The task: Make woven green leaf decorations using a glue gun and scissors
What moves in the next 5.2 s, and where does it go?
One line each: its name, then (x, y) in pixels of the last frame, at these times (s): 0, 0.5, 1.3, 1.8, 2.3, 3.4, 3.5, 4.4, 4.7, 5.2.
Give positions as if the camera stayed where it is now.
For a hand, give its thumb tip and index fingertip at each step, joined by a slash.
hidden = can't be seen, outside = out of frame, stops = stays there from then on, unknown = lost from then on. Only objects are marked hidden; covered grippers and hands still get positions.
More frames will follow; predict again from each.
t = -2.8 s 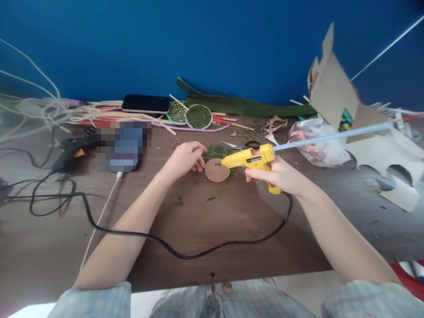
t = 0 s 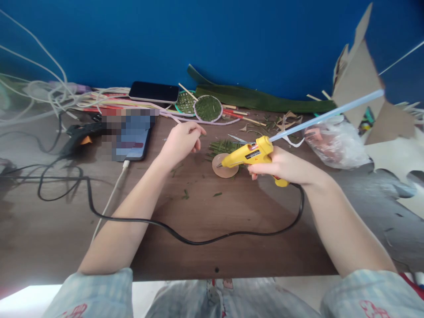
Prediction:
yellow glue gun: (252, 154) (253, 154) (255, 157) (259, 157) (262, 157) (271, 154) (272, 152) (257, 147) stops
right hand: (250, 169)/(253, 175) (252, 170)/(257, 175) (255, 173)/(252, 169) (260, 173)/(253, 168) (260, 173)/(255, 166) (270, 169)/(269, 168) (267, 169)/(268, 169) (250, 161)/(255, 162) (250, 161)/(252, 160) (251, 162)/(249, 158)

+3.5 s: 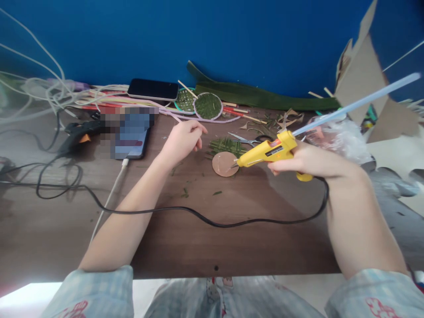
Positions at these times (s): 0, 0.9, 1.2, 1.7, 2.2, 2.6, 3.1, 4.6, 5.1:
yellow glue gun: (274, 150) (259, 145) (258, 145) (260, 146) (261, 150) (256, 155) (268, 158) (179, 139) (178, 142)
left hand: (200, 131)/(206, 136) (198, 133)/(207, 135) (198, 133)/(206, 135) (200, 135)/(207, 137) (215, 157)/(212, 159) (215, 159)/(212, 159) (215, 159)/(212, 159) (148, 250)/(141, 267) unknown
right hand: (269, 167)/(270, 167) (251, 159)/(257, 161) (251, 159)/(254, 158) (252, 160)/(250, 156) (257, 165)/(251, 159) (258, 172)/(257, 165) (263, 175)/(261, 168) (172, 156)/(182, 140) (254, 154)/(245, 156)

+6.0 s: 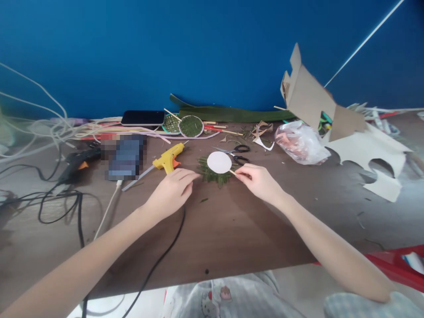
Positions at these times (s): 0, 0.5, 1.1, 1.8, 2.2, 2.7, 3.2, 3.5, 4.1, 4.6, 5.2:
left hand: (190, 183)/(198, 179) (193, 180)/(204, 170) (211, 179)/(220, 170) (212, 178)/(219, 169) (214, 175)/(216, 164) (214, 172)/(215, 163) (212, 173)/(215, 162) stops
right hand: (237, 174)/(235, 179) (235, 174)/(231, 179) (236, 176)/(232, 179) (218, 169)/(213, 162) (219, 170)/(214, 159) (219, 169)/(213, 160) (219, 168)/(213, 159) (219, 168)/(213, 159) (219, 169)/(212, 160) (221, 171)/(211, 160) (226, 171)/(212, 158)

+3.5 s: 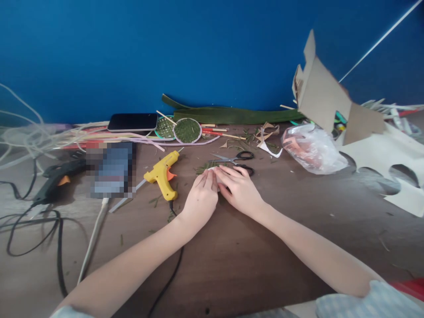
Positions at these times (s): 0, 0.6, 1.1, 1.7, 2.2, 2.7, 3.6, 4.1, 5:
right hand: (221, 182)/(213, 171) (221, 184)/(212, 171) (222, 186)/(211, 172) (229, 185)/(213, 170) stops

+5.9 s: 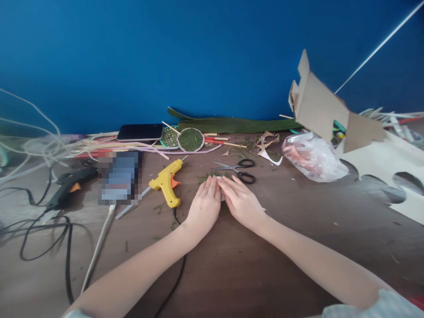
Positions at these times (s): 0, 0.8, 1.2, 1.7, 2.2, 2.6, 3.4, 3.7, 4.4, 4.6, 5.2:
woven green leaf mat: (215, 175) (215, 175) (215, 175) (215, 175) (215, 175) (218, 178) (226, 154) (224, 148) (227, 149) (228, 148) (197, 131)
left hand: (215, 195)/(219, 183) (214, 196)/(219, 182) (211, 195)/(218, 182) (213, 194)/(218, 182) (213, 195)/(219, 182) (210, 192)/(218, 184) (183, 165)/(190, 167) (219, 179)/(220, 184) (236, 192)/(232, 186) (234, 190)/(236, 190) (205, 168)/(203, 172)
right hand: (227, 193)/(215, 181) (231, 195)/(217, 182) (229, 195)/(217, 182) (229, 195)/(217, 181) (228, 196)/(217, 182) (233, 182)/(224, 181) (238, 178)/(243, 182) (231, 178)/(235, 178) (227, 181)/(229, 181) (227, 182)/(226, 180) (247, 174)/(243, 165)

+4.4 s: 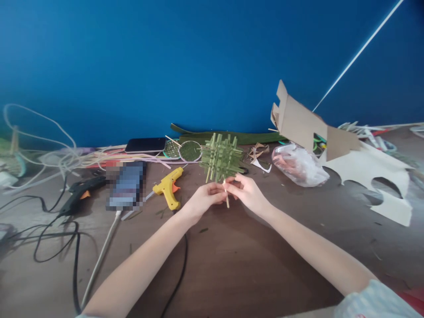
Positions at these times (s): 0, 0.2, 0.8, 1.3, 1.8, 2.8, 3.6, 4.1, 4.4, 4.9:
woven green leaf mat: (221, 158) (222, 157) (196, 144) (200, 145) (197, 141) (220, 153) (217, 157) stops
black-handled scissors: hidden hidden (235, 176) (238, 167) (239, 168) (237, 174) stops
left hand: (230, 195)/(228, 191) (229, 193)/(231, 194) (204, 174)/(202, 178) (203, 174)/(203, 178) (203, 173)/(202, 176) (222, 188)/(213, 191) (227, 192)/(217, 196) (228, 192)/(217, 197) (230, 197)/(219, 199) (228, 196)/(217, 199)
right hand: (223, 186)/(225, 186) (222, 186)/(222, 185) (241, 180)/(238, 173) (244, 174)/(239, 167) (237, 178)/(233, 168) (234, 181)/(229, 178) (230, 185)/(232, 184) (228, 186)/(232, 184) (229, 183)/(235, 183) (230, 184)/(236, 184)

